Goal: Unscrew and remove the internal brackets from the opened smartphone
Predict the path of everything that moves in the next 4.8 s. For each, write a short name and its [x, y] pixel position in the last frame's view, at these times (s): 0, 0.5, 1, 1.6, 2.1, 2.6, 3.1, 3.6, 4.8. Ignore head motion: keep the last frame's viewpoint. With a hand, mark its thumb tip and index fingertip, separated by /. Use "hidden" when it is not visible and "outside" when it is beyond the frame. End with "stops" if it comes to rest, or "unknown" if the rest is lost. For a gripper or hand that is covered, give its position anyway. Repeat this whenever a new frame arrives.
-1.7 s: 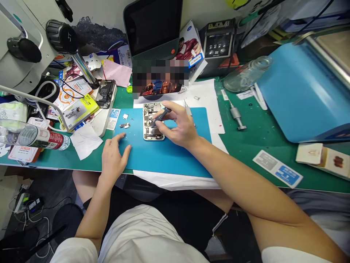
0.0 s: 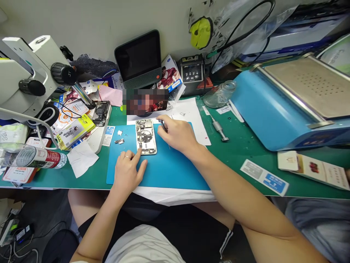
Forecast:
dark gray precision screwdriver: [164, 128] [162, 133] [162, 135] [162, 135] [162, 135] [165, 132] [168, 129] [178, 134] [178, 134]
silver precision screwdriver: hidden hidden hidden [184, 124] [171, 129] [150, 137] [149, 138] [149, 137] [140, 161]
left hand: [145, 160]/[142, 148] [144, 159]/[142, 149] [145, 159]/[142, 150] [145, 160]/[142, 150] [145, 160]/[142, 149] [145, 160]/[142, 150] [145, 160]/[142, 150] [145, 160]/[142, 149] [140, 165]/[138, 169]
right hand: [162, 126]/[156, 120] [159, 128]/[155, 121] [168, 120]/[169, 112] [182, 121]/[182, 116] [172, 120]/[166, 122] [150, 137]/[148, 131] [147, 140]/[145, 135] [147, 140]/[145, 134] [142, 154]/[136, 157]

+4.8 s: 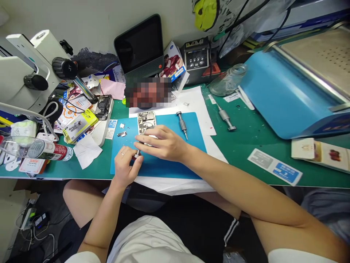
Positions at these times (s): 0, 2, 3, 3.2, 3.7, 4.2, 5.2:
silver precision screwdriver: [139, 150] [154, 120] [146, 133] [143, 136] [142, 138] [149, 124] [144, 135]
left hand: [140, 155]/[139, 159] [176, 215]/[197, 202] [148, 158]/[145, 145] [148, 158]/[146, 145] [148, 158]/[146, 146] [138, 153]/[141, 148] [142, 145]/[142, 141]
right hand: [142, 145]/[136, 148] [150, 125]/[148, 109] [141, 135]/[142, 128] [139, 139]/[141, 137] [137, 142]/[139, 140] [145, 129]/[146, 117] [142, 140]/[140, 125]

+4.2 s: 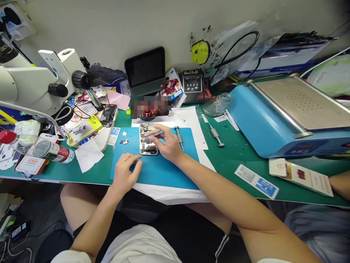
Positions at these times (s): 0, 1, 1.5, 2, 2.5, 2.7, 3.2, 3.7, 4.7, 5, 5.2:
silver precision screwdriver: [154, 134] [149, 143] [148, 145] [152, 140] [152, 139] stops
left hand: [141, 160]/[143, 156] [145, 153]/[144, 149] [144, 153]/[144, 152] [144, 153]/[144, 149] [143, 152]/[145, 150] stops
right hand: [149, 138]/[151, 127] [146, 148]/[147, 134] [144, 152]/[144, 136] [148, 146]/[152, 131] [149, 146]/[153, 132] stops

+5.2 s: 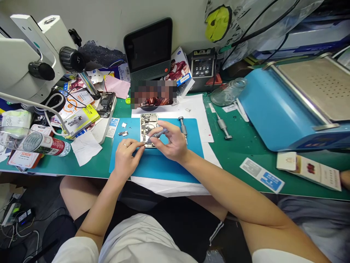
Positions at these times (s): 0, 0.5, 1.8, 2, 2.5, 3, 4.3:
silver precision screwdriver: [156, 134] [157, 134] [159, 133] [159, 133] [157, 133] [156, 134] [149, 133]
left hand: [144, 146]/[145, 145] [144, 146]/[145, 145] [145, 146]/[145, 144] [144, 146]/[145, 145] [144, 146]/[145, 146] [145, 147]/[146, 146] [145, 154]/[143, 143]
right hand: [152, 140]/[158, 122] [151, 140]/[157, 123] [153, 139]/[158, 121] [153, 139]/[159, 121] [152, 139]/[157, 122] [150, 140]/[155, 122] [146, 141]/[146, 125]

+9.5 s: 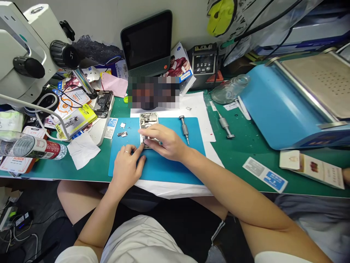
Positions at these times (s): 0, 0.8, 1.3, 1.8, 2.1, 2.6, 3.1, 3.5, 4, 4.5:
silver precision screwdriver: [144, 137] [144, 137] [145, 137] [145, 138] [145, 137] [144, 138] [159, 124] [168, 126] stops
left hand: [143, 155]/[144, 144] [144, 155]/[144, 144] [144, 155]/[144, 145] [144, 156]/[143, 144] [143, 155]/[143, 144] [143, 155]/[142, 146] [141, 156]/[141, 156] stops
right hand: [147, 140]/[137, 133] [147, 141]/[137, 135] [147, 140]/[138, 134] [148, 141]/[137, 135] [147, 141]/[138, 133] [147, 142]/[137, 135] [159, 127]/[154, 110] [167, 124]/[162, 114] [180, 119]/[183, 112] [185, 119]/[182, 110]

